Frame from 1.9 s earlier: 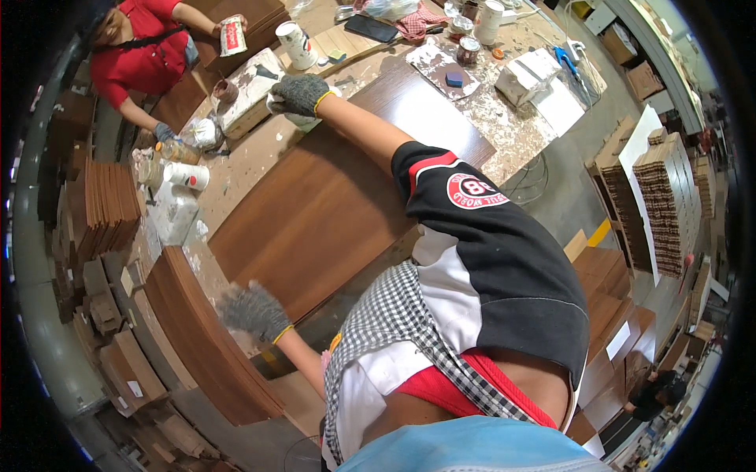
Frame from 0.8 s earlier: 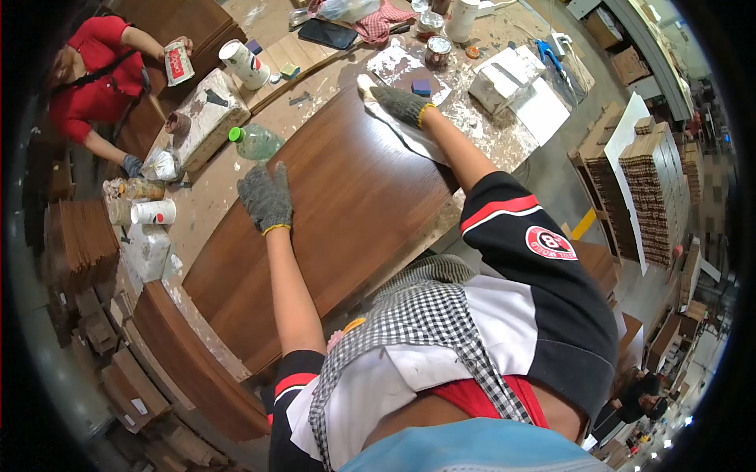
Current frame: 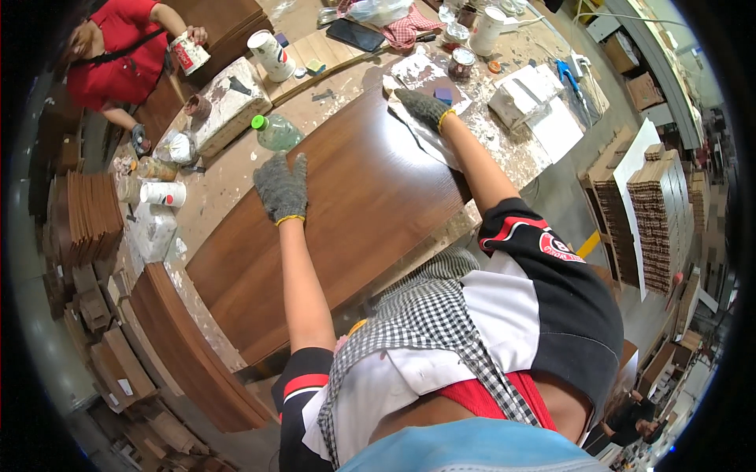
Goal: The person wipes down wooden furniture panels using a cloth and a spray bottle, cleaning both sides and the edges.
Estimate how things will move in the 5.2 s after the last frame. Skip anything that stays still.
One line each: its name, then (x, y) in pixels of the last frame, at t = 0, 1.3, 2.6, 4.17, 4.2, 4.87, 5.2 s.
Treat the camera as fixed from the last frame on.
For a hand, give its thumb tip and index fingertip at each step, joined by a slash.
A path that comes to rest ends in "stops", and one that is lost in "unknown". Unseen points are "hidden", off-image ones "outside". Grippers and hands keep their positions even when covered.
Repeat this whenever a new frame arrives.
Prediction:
white cloth: (418, 124) (417, 78) (490, 194) (259, 319) (256, 322) (263, 249) (262, 346)
left hand: (302, 157)/(280, 156) (296, 149)/(281, 148) (295, 148)/(277, 141) (215, 238)/(200, 227) (214, 237)/(199, 227) (256, 342)/(255, 325) (244, 346)/(247, 322)
right hand: (394, 97)/(388, 94) (408, 82)/(410, 79) (500, 158)/(510, 150) (286, 347)/(268, 344) (283, 357)/(266, 354) (275, 267)/(253, 250) (292, 342)/(271, 348)

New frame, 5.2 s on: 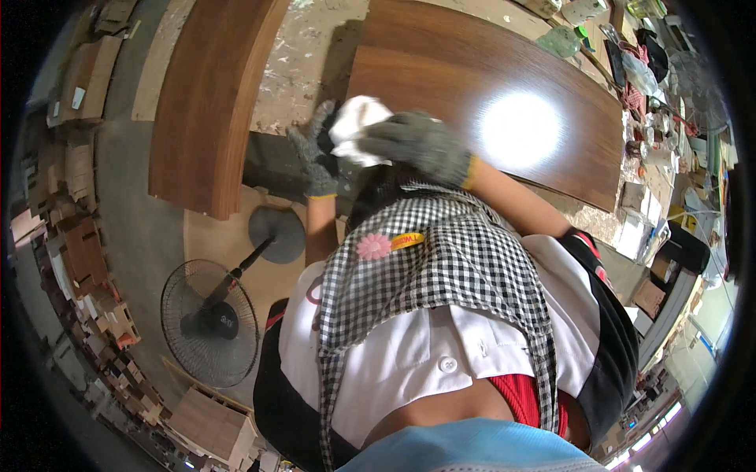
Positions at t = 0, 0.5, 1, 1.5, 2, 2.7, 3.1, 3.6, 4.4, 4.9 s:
white cloth: (359, 127) (371, 115) (457, 133) (436, 108) (395, 130) (399, 124) (481, 143) (562, 170) (521, 121) (521, 121)
small blue sanding block: (629, 161) (629, 161) (629, 161) (629, 161) (629, 161) (629, 161) (629, 161) (629, 161) (598, 137) (488, 122)
left hand: (299, 115)/(326, 98) (358, 103)/(353, 76) (349, 100)/(346, 71) (344, 124)/(338, 103) (353, 125)/(347, 107) (305, 112)/(334, 95) (279, 106)/(291, 93) (353, 62)/(326, 57) (289, 71)/(271, 67) (308, 71)/(276, 54)
right hand: (397, 155)/(371, 138) (388, 160)/(360, 136) (459, 172)/(446, 146) (414, 103)/(403, 91) (354, 95)/(338, 77) (391, 160)/(365, 140) (361, 182)/(359, 169) (565, 139)/(580, 129) (601, 132)/(602, 125) (500, 141)/(511, 109)

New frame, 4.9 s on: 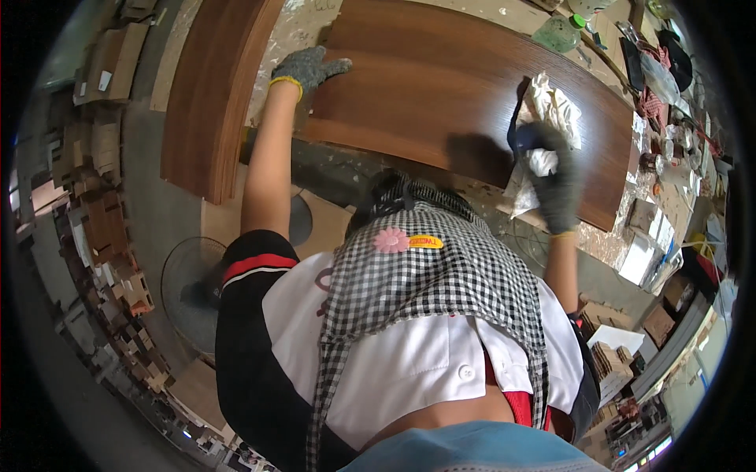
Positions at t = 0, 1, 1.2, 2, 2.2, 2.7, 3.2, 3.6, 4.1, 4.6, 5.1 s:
white cloth: (546, 124) (546, 124) (546, 124) (546, 124) (546, 124) (534, 96) (525, 76) (531, 81) (530, 77) (438, 108) (597, 205)
small blue sanding block: (520, 139) hidden hidden (471, 178) (536, 226) (461, 177) (505, 200) (620, 254) (620, 167) (632, 170) (632, 170)
left hand: (348, 71)/(314, 51) (365, 64)/(336, 59) (361, 66)/(337, 51) (344, 57)/(319, 57) (370, 60)/(357, 29) (526, 101)/(527, 86) (519, 89)/(515, 72) (513, 86)/(505, 70) (500, 79)/(497, 68) (366, 59)/(370, 50) (312, 41)/(275, 35)
right hand: (529, 158)/(542, 130) (313, 179)/(306, 155) (314, 164)/(307, 138) (464, 189)/(488, 179) (523, 225)/(543, 226) (459, 191)/(481, 172) (500, 211)/(525, 200) (617, 244)/(627, 247) (623, 159)/(631, 154) (430, 139)/(430, 107) (594, 238)/(607, 227)

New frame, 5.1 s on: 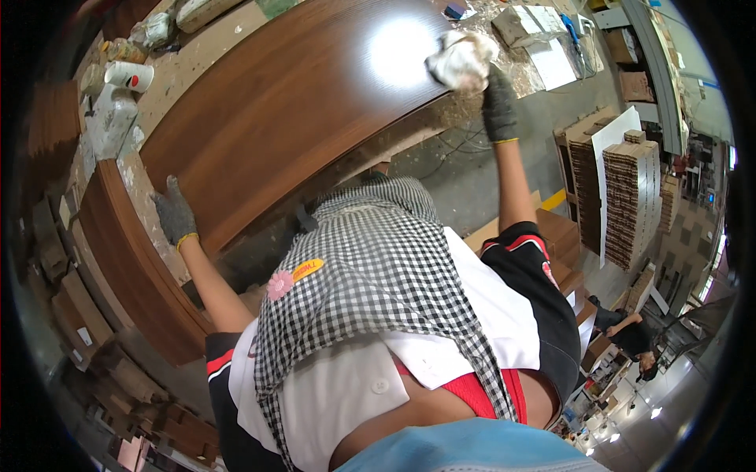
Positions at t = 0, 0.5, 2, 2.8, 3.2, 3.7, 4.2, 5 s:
brown wooden panel: (295, 106) (295, 106) (295, 106) (295, 106) (266, 112) (247, 85) (260, 112) (229, 127)
white cloth: (461, 61) (337, 105) (189, 226) (426, 10) outside outside outside outside
left hand: (173, 179)/(153, 196) (170, 180)/(161, 187) (167, 220)/(167, 208) (157, 221)/(156, 224) (131, 235)/(136, 239) (114, 264)/(114, 252) (78, 311)/(76, 302) (77, 294)/(75, 279)
right hand: (483, 86)/(482, 68) (335, 149)/(316, 120) (210, 237)/(207, 220) (420, 21)/(431, 10) outside outside outside (150, 30)/(145, 13)

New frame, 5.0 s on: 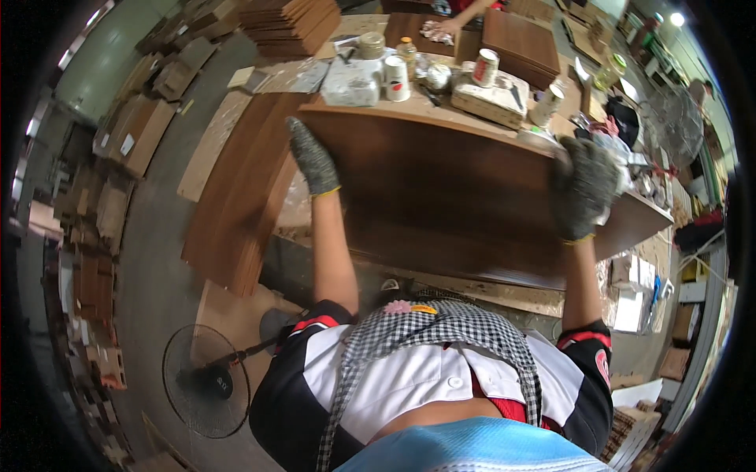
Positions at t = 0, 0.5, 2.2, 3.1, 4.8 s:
brown wooden panel: (455, 195) (483, 198) (461, 234) (469, 240) (462, 232)
white cloth: (597, 171) (364, 96) (649, 277) (612, 217) hidden
left hand: (290, 126)/(285, 118) (311, 103)/(299, 118) (277, 203)/(292, 198) (334, 234)/(332, 221) (325, 237)/(323, 227)
right hand: (560, 153)/(561, 142) (300, 130)/(303, 117) (650, 285)/(649, 271) (602, 236)/(606, 225) (523, 125)/(528, 115)

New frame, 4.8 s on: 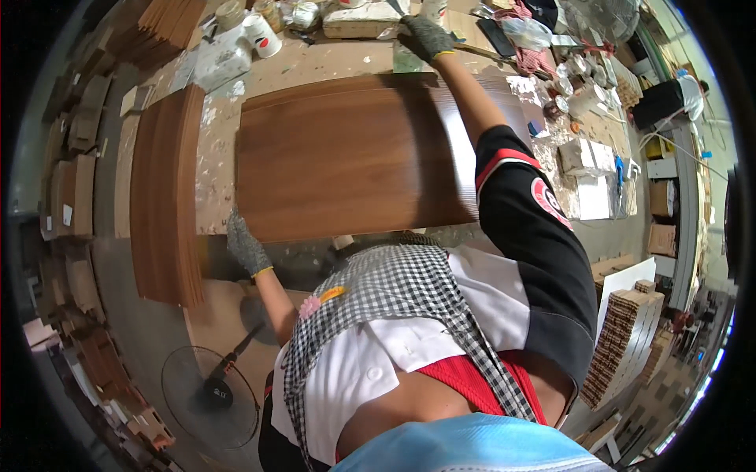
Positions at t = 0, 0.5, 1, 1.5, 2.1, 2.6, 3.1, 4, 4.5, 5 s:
white cloth: hidden hidden hidden (292, 224) (272, 222) (433, 200) (406, 201) (511, 96) (447, 98) (468, 127)
clear bottle with green cap: (409, 53) (478, 10) (406, 49) (415, 57) stops
left hand: (236, 223)/(233, 214) (239, 221)/(237, 210) (235, 234)/(237, 223) (221, 254)/(224, 238) (231, 228)/(237, 214) (250, 204)/(230, 193) (257, 213)/(239, 205) (258, 215)/(238, 209) (443, 240)/(455, 206) (445, 242)/(459, 213)
right hand: (398, 32)/(402, 20) (480, 18)/(467, 15) (379, 24)/(382, 8) (289, 265)/(273, 265) (270, 268)/(251, 265) (425, 212)/(422, 196) (407, 208)/(405, 192) (508, 112)/(505, 104) (473, 112)/(467, 101) (534, 130)/(533, 123)

